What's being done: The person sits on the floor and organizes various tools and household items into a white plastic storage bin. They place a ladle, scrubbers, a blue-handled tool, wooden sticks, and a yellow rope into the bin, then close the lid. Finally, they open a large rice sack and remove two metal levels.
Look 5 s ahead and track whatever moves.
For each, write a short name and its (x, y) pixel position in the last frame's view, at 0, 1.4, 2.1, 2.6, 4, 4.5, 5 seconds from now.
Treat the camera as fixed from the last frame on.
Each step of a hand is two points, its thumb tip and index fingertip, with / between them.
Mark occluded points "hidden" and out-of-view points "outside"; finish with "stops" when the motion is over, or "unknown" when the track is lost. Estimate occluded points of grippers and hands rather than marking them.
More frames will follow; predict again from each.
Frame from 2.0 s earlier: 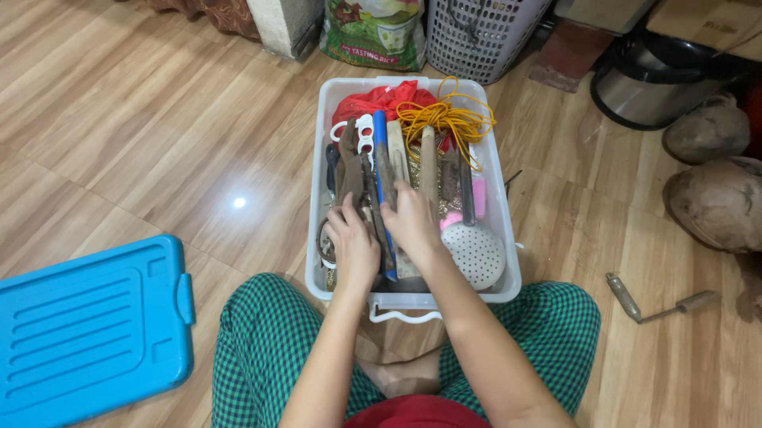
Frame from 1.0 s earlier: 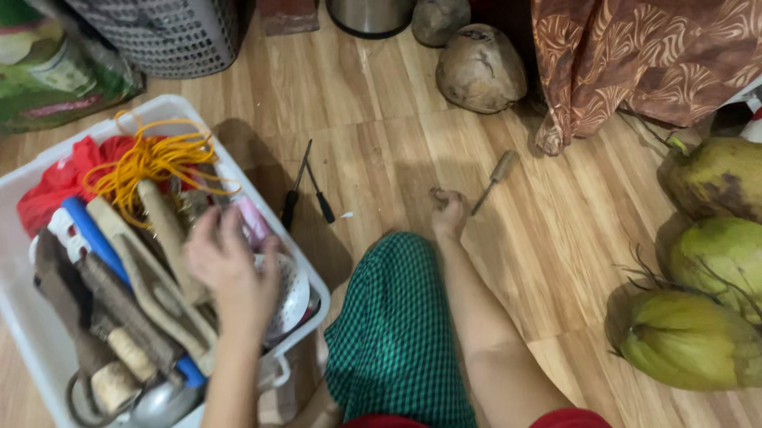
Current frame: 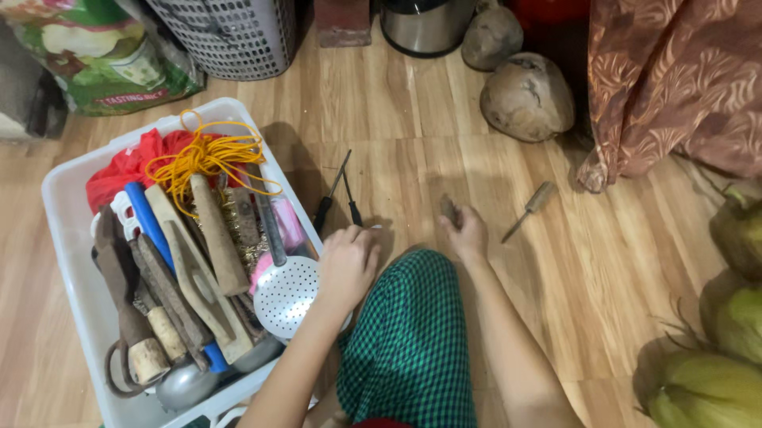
spool of brown twine: (450, 212) (133, 331) (90, 321) (88, 319) (107, 318) (101, 314) (102, 314)
left hand: (376, 250)/(372, 235) (173, 323)/(141, 289) (150, 315)/(117, 273) (146, 309)/(109, 269) (148, 309)/(128, 287) (142, 305)/(125, 273) (146, 305)/(113, 285)
right hand: (441, 218)/(454, 213) (153, 253)/(165, 245) (145, 289)/(156, 292) (192, 273)/(193, 283) (176, 312)/(182, 306) (164, 309)/(187, 301) (172, 294)/(191, 288)

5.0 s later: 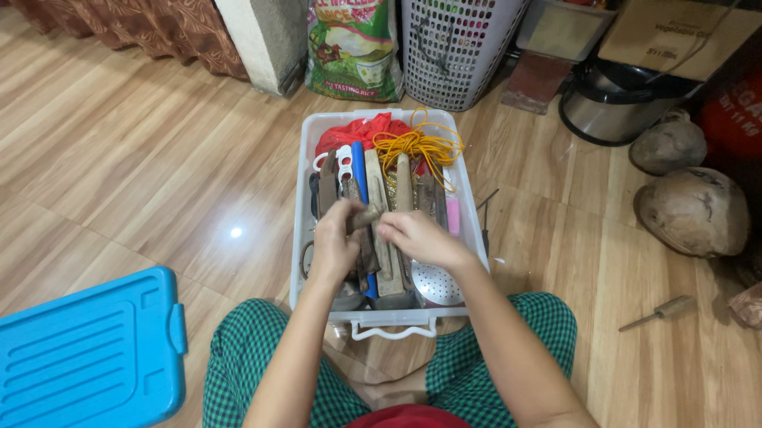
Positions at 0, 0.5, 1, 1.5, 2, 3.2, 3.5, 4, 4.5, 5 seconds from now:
spool of brown twine: (363, 218) (367, 220) (383, 221) (357, 205) (317, 205) (368, 240) (355, 213) (377, 235) (390, 238) (374, 234)
left hand: (365, 229)/(358, 204) (375, 236)/(371, 196) (393, 240)/(385, 195) (367, 219)/(361, 189) (336, 209)/(318, 187) (364, 247)/(374, 226) (366, 226)/(354, 198) (383, 251)/(383, 215) (380, 251)/(381, 219) (366, 247)/(380, 220)
right hand: (381, 230)/(388, 234) (382, 227)/(384, 237) (392, 192)/(386, 212) (413, 205)/(423, 244) (419, 271)/(439, 283) (375, 213)/(381, 219) (382, 217)/(385, 227) (387, 208)/(390, 224) (388, 207)/(391, 210) (384, 245)/(397, 241)

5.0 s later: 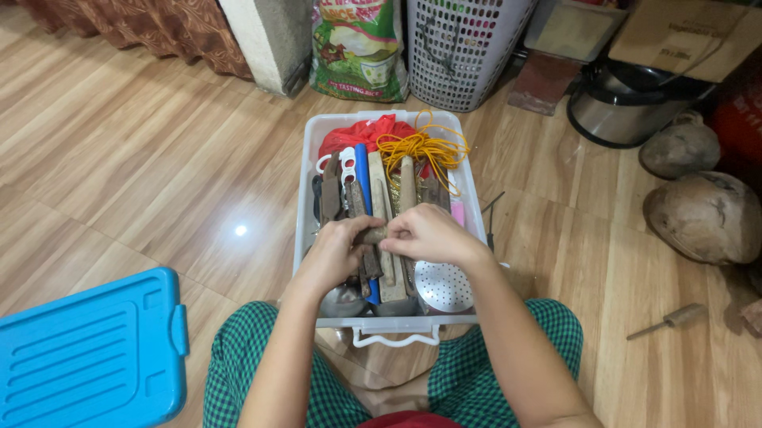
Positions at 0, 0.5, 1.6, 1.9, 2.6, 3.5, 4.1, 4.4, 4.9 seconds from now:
left hand: (365, 249)/(379, 222) (376, 247)/(374, 198) (387, 246)/(382, 206) (390, 242)/(384, 204) (391, 242)/(382, 203) (392, 238)/(381, 199) (384, 237)/(375, 200) (384, 232)/(369, 202) (383, 235)/(369, 198)
right hand: (384, 247)/(397, 243) (390, 205)/(389, 218) (398, 219)/(397, 209) (398, 216)/(398, 207) (396, 219)/(395, 210) (399, 220)/(394, 209) (386, 224)/(395, 209) (387, 221)/(390, 209) (382, 226)/(382, 221)

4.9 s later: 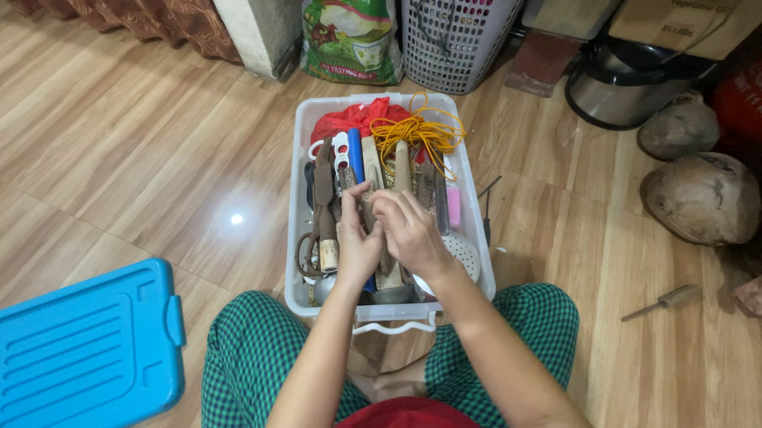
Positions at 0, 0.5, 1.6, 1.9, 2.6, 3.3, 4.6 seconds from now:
spool of brown twine: (370, 214) (376, 221) (377, 229) (370, 218) (381, 224) (384, 228) (381, 241)
left hand: (382, 222)/(368, 185) (395, 235)/(382, 198) (389, 244)/(375, 202) (383, 231)/(371, 197) (391, 236)/(385, 203) (391, 232)/(396, 208) (377, 215)/(395, 219)
right hand: (381, 214)/(381, 208) (434, 160)/(430, 160) (398, 204)/(400, 189) (393, 209)/(393, 197) (400, 204)/(397, 198) (403, 214)/(401, 206) (400, 223)/(395, 211)

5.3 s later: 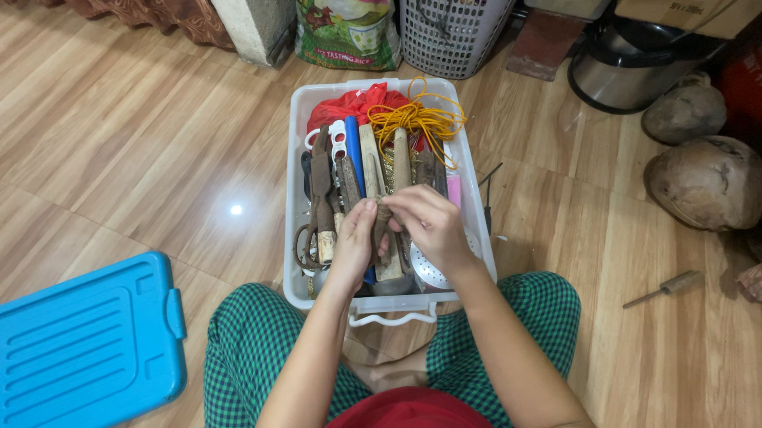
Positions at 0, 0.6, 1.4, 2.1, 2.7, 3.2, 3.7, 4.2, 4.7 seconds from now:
spool of brown twine: (381, 226) (382, 229) (386, 229) (417, 186) (441, 174) (463, 192) stops
screwdriver with a tan handle: (668, 288) (668, 288) (668, 288) (668, 288) (668, 288) (668, 288) (687, 300) (620, 235) (536, 154)
left hand: (371, 201)/(388, 213) (371, 204)/(392, 212) (380, 206)/(392, 204) (426, 206)/(411, 170) (449, 189)/(432, 149) (456, 199)/(470, 169) (477, 205)/(485, 189) (518, 210)/(546, 182) (524, 172)/(515, 159)
right hand: (398, 211)/(392, 200) (401, 204)/(397, 198) (395, 215)/(406, 198) (538, 185)/(546, 183) (540, 227)/(542, 223) (568, 248)/(573, 241) (627, 311)/(636, 311) (564, 229)/(568, 211) (498, 223)/(503, 216)

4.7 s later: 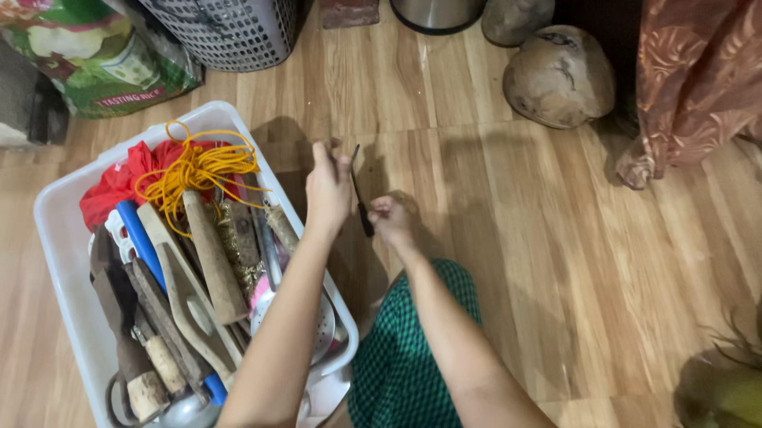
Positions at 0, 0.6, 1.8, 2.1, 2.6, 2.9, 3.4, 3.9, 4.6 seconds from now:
screwdriver with a tan handle: (335, 151) hidden (228, 268) (231, 256) (237, 247) (245, 240) hidden hidden (226, 258)
long black-handled screwdriver: (351, 164) (341, 181) (176, 211) (191, 205) (214, 181) (217, 179) (199, 170) (214, 209) (214, 209)
short black-handled screwdriver: (362, 208) (367, 196) (251, 216) (248, 219) (245, 206) (246, 195) (248, 214) (252, 235) (252, 235)
left hand: (347, 165)/(334, 152) (345, 209)/(331, 198) (210, 212)/(177, 189) (238, 225)/(199, 187) (229, 198)/(193, 164) (237, 199)/(209, 169) (229, 196)/(195, 165) (195, 261)/(156, 236) (172, 295)/(131, 276)
right hand: (368, 212)/(371, 200) (360, 216)/(361, 202) (263, 222)/(260, 210) (258, 243)/(256, 223) (243, 225)/(241, 192) (253, 206)/(253, 188) (249, 213)/(248, 202) (200, 255)/(193, 226) (138, 304)/(120, 276)

